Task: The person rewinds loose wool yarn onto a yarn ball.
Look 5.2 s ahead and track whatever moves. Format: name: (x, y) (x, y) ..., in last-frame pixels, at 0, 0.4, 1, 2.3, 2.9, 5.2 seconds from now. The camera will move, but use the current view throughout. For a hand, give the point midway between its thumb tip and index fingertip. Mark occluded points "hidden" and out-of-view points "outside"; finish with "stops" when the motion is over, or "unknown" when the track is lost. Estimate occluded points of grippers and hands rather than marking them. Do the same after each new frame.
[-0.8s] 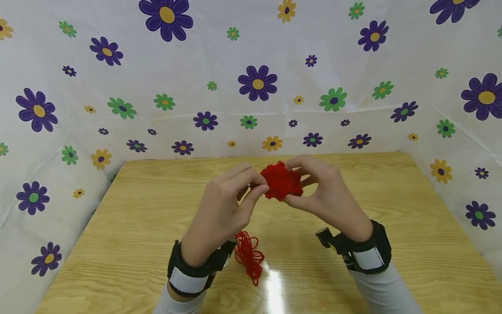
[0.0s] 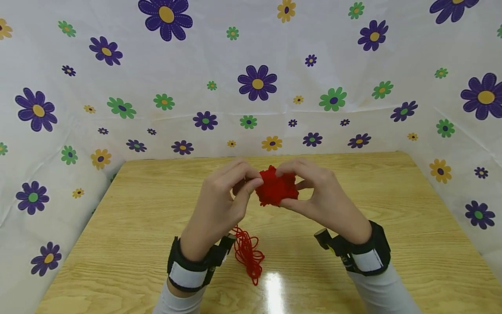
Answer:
red yarn ball: (277, 187) (277, 176) (272, 196) (271, 214) (272, 211) (289, 168)
right hand: (267, 187) (272, 177) (262, 195) (265, 211) (268, 205) (278, 170)

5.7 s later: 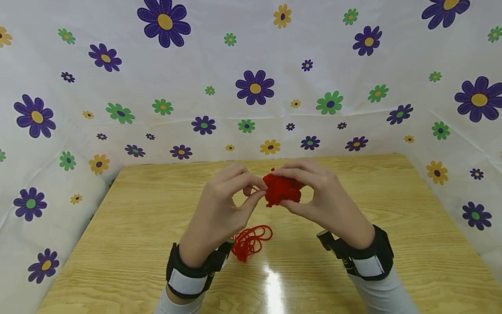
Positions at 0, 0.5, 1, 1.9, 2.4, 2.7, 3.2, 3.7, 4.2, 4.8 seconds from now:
red yarn ball: (282, 188) (285, 195) (279, 218) (282, 209) (288, 190) (292, 182) (294, 171) (294, 171) (288, 182) (283, 216)
loose red yarn: (249, 242) (250, 237) (245, 232) (249, 233) (252, 238) (254, 237) (262, 239) (261, 238) (260, 239) (262, 248)
left hand: (255, 190) (250, 184) (250, 182) (256, 185) (257, 187) (264, 192) (267, 197) (258, 193) (254, 192) (260, 193)
right hand: (268, 187) (271, 193) (268, 212) (281, 200) (287, 184) (293, 176) (294, 169) (290, 171) (279, 182) (274, 210)

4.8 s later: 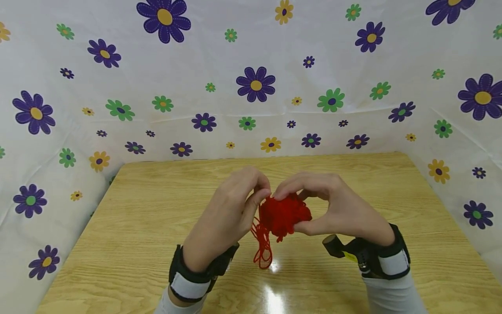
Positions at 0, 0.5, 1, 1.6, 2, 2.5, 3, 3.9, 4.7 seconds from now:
red yarn ball: (284, 215) (285, 225) (288, 212) (294, 188) (293, 174) (297, 163) (297, 162) (308, 161) (304, 167)
loose red yarn: (262, 246) (268, 252) (268, 247) (279, 229) (277, 230) (276, 227) (271, 224) (262, 243) (252, 253)
left hand: (260, 192) (265, 196) (266, 191) (274, 188) (277, 190) (271, 197) (267, 197) (256, 194) (232, 180)
right hand: (275, 208) (284, 211) (291, 201) (297, 184) (295, 173) (298, 165) (293, 166) (296, 164) (291, 171)

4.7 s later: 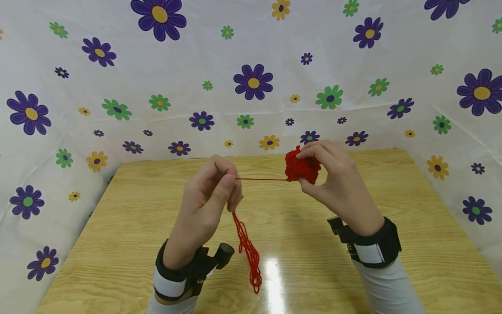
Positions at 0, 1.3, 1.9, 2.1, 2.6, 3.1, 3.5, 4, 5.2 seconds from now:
red yarn ball: (302, 166) (293, 237) (323, 213) (331, 188) (325, 167) (303, 164) (295, 167) (287, 177) (283, 205)
loose red yarn: (249, 253) (245, 258) (248, 259) (249, 260) (254, 273) (253, 272) (252, 270) (252, 269) (249, 267)
left hand: (229, 179) (216, 161) (245, 171) (256, 179) (286, 205) (284, 205) (279, 201) (275, 201) (266, 199)
right hand: (289, 170) (286, 226) (323, 201) (330, 181) (327, 164) (303, 164) (290, 169) (276, 179) (270, 198)

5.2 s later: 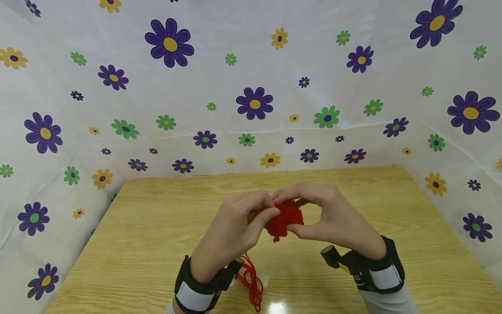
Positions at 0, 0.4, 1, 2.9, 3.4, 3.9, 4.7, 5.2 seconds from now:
red yarn ball: (284, 218) (285, 234) (292, 230) (293, 184) (288, 194) (283, 214) (281, 225) (285, 230)
loose red yarn: (251, 280) (253, 279) (253, 277) (253, 267) (249, 260) (247, 250) stops
left hand: (267, 212) (266, 211) (265, 207) (272, 211) (267, 209) (264, 207) stops
right hand: (271, 211) (278, 220) (293, 214) (283, 185) (276, 194) (270, 210) (272, 220) (281, 221)

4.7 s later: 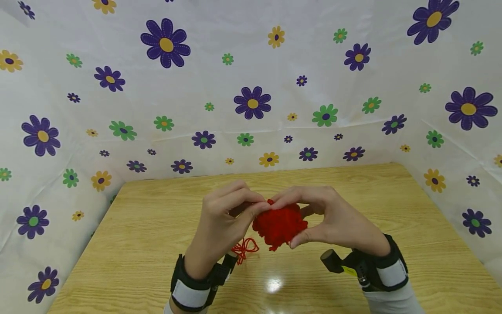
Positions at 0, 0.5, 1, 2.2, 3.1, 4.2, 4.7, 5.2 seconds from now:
red yarn ball: (279, 224) (284, 229) (289, 224) (296, 183) (284, 200) (280, 227) (282, 214) (283, 206)
loose red yarn: (245, 249) (248, 248) (250, 249) (262, 260) hidden (239, 246) (237, 245) (241, 257)
left hand: (259, 204) (260, 203) (262, 203) (279, 211) (262, 209) (257, 201) (254, 197) (257, 196)
right hand: (271, 220) (279, 220) (286, 217) (291, 184) (270, 202) (276, 218) (283, 205) (277, 193)

